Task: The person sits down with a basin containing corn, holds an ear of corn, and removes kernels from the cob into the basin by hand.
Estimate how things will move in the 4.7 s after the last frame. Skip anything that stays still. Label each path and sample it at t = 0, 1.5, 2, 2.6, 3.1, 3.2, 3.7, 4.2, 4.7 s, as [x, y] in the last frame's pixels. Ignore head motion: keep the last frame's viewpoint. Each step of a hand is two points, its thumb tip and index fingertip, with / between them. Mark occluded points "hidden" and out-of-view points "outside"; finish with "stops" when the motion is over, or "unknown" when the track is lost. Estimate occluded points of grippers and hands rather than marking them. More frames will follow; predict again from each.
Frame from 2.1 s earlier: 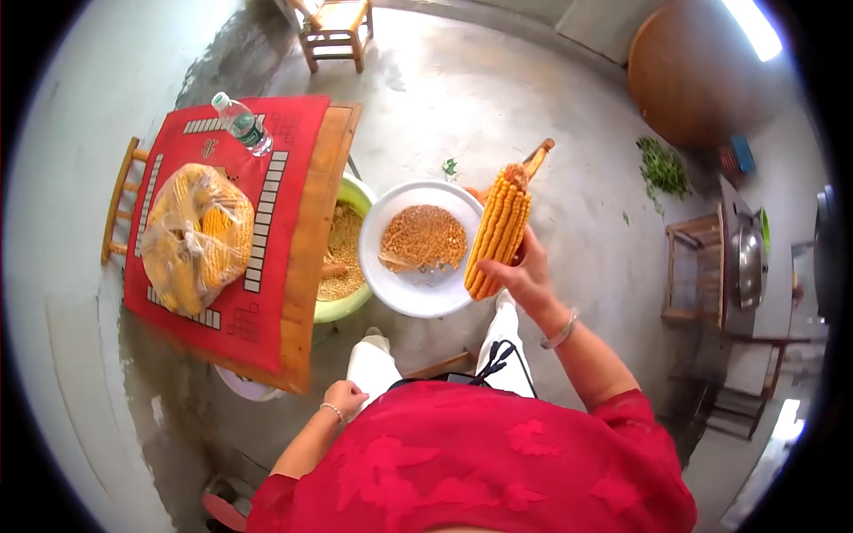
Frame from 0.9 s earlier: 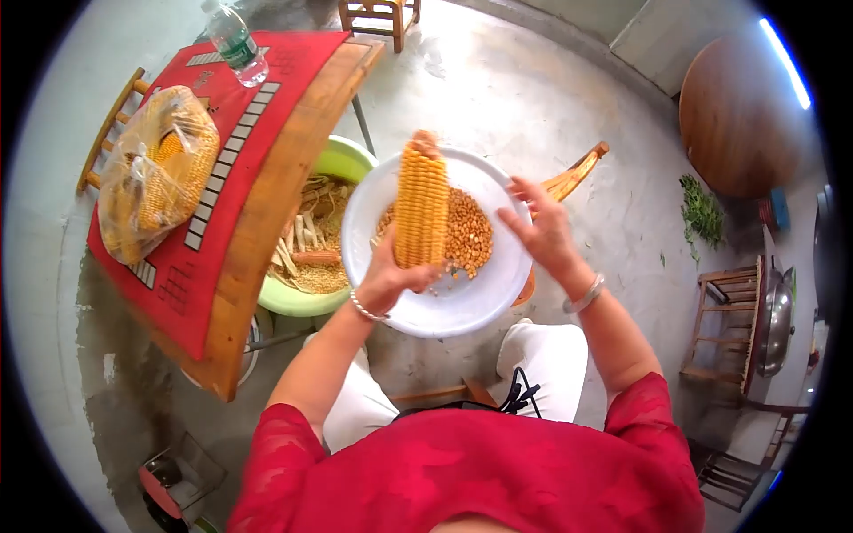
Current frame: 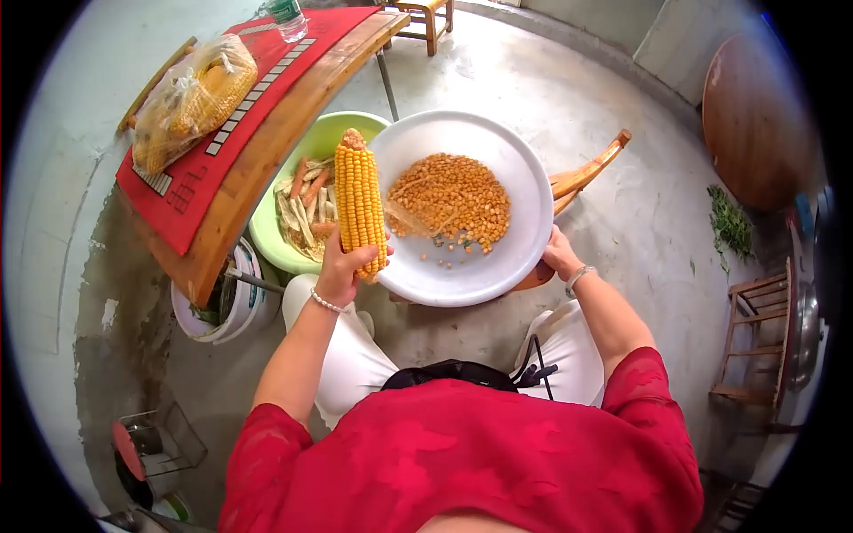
ear of yellow corn: [360, 207] [443, 197] [443, 219] [446, 212] [446, 228] [446, 230] [447, 238] [459, 230] [454, 232]
white basin of corn kernels: [458, 209] [427, 209] stops
small wooden chair with curved backrest: [584, 175] [549, 152] stops
left hand: [374, 250]/[374, 223] [443, 243]/[440, 207] [403, 179]/[412, 168] [417, 167]/[435, 165] [418, 176]/[435, 177] [418, 175]/[436, 178] [414, 171]/[435, 188] [425, 178]/[438, 182] [428, 183]/[437, 183]
right hand: [526, 248]/[534, 221] [432, 227]/[446, 174] [443, 231]/[432, 198] [451, 221]/[427, 201] [444, 232]/[432, 213] [443, 232]/[433, 214] [440, 242]/[434, 223] [445, 235]/[452, 214] [441, 241]/[449, 215]

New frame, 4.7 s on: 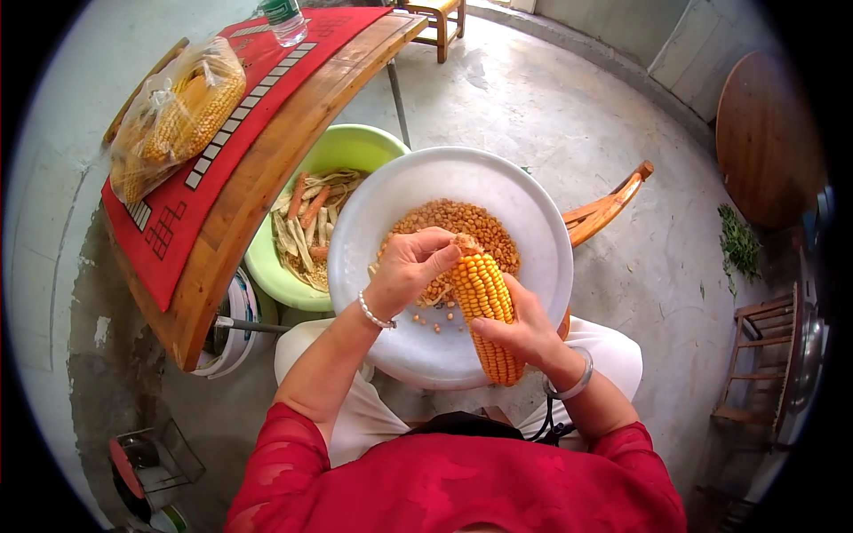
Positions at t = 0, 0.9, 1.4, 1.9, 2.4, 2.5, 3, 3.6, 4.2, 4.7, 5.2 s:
ear of yellow corn: [486, 309] [483, 296] [492, 287] [464, 307] [484, 294] [485, 297] [483, 305] [482, 305] [481, 301] [473, 296] [474, 289]
left hand: [459, 250]/[468, 246] [465, 256]/[464, 251] [475, 272]/[476, 231] [437, 241]/[455, 235] [430, 226]/[453, 215] [435, 233]/[456, 218] [437, 245]/[455, 225] [442, 239]/[458, 224] [424, 232]/[432, 222] [448, 260]/[455, 213] [439, 238]/[453, 222]
right hand: [472, 322]/[478, 280] [473, 329]/[493, 271] [478, 321]/[504, 254] [472, 346]/[475, 269] [511, 323]/[469, 298] [521, 324]/[468, 304] [520, 323]/[465, 317] [506, 321]/[464, 313] [510, 308]/[465, 306] [507, 312]/[464, 291] [473, 332]/[474, 278]

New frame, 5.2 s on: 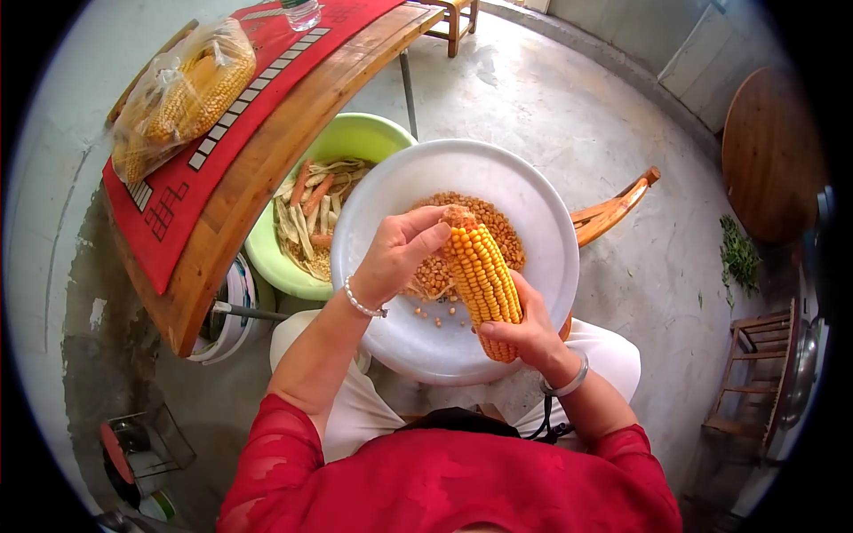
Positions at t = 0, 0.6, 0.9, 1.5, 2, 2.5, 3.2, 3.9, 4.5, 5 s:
left hand: [450, 230]/[464, 214] [450, 227]/[464, 224] [449, 225]/[462, 229] [440, 219]/[453, 228] [437, 220]/[450, 209] [446, 236]/[453, 222] [446, 233]/[448, 234] [441, 221]/[451, 215] [434, 217]/[447, 210] [454, 239]/[459, 218]

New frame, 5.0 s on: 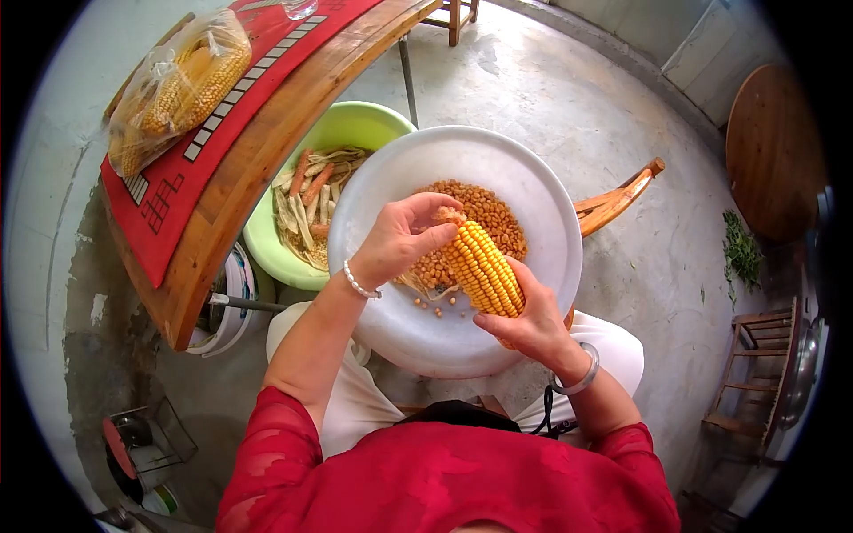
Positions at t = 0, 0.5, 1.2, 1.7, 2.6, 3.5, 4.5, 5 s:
ear of yellow corn: [484, 276] [481, 276] [478, 273] [487, 249] [473, 290] stops
left hand: [453, 228]/[459, 206] [449, 216]/[460, 211] [428, 195]/[440, 200] [504, 278]/[494, 238] [488, 323]/[481, 279] [487, 318]/[478, 272] [482, 319]/[483, 273] [483, 326]/[483, 279]
right hand: [478, 316]/[495, 260] [475, 320]/[492, 260] [476, 314]/[490, 259] [479, 311]/[510, 237] [499, 241]/[492, 220] [498, 223]/[484, 225] [503, 243]/[493, 203] [509, 228]/[497, 205]

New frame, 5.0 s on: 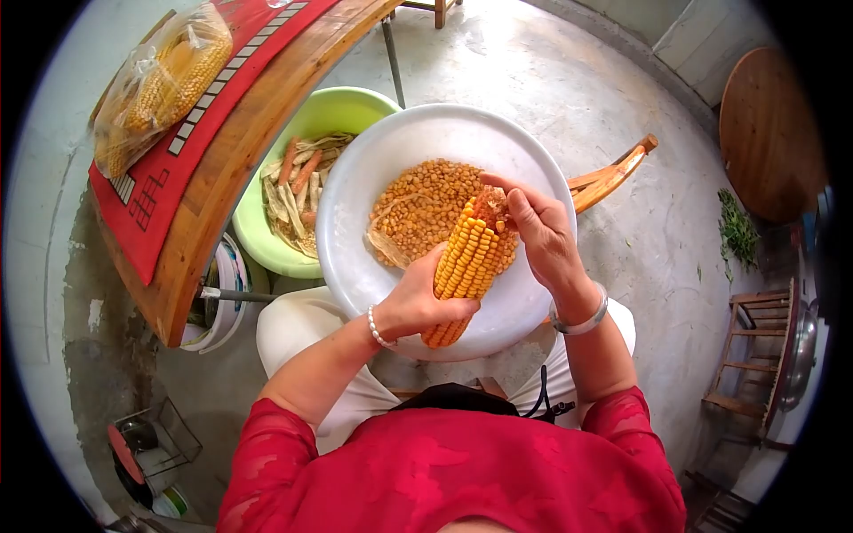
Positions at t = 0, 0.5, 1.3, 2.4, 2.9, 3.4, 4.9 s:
left hand: [477, 306]/[475, 258] [465, 298]/[478, 259] [468, 300]/[475, 253] [477, 303]/[468, 257] [477, 299]/[466, 252] [469, 292]/[463, 245] [465, 295]/[470, 244]
right hand: [498, 203]/[486, 180] [503, 199]/[490, 169] [495, 222]/[479, 179] [484, 221]/[479, 187] [492, 206]/[488, 174] [507, 212]/[492, 170] [508, 201]/[488, 175]

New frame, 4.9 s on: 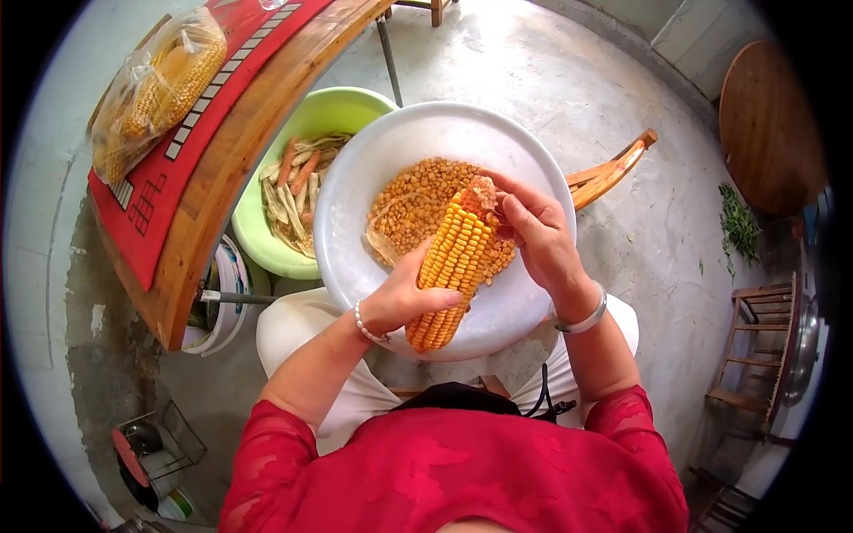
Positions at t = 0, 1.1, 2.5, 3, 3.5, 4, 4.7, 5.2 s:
left hand: [462, 295]/[467, 243] [464, 303]/[466, 245] [462, 311]/[476, 261] [452, 314]/[479, 266] [464, 285]/[462, 230] [463, 293]/[461, 237] [463, 304]/[469, 247] [469, 304]/[469, 251]
right hand: [504, 199]/[484, 173] [490, 216]/[477, 174] [504, 209]/[479, 177] [499, 229]/[474, 175] [471, 251]/[469, 177] [512, 193]/[484, 182] [507, 215]/[487, 177] [505, 219]/[488, 180]

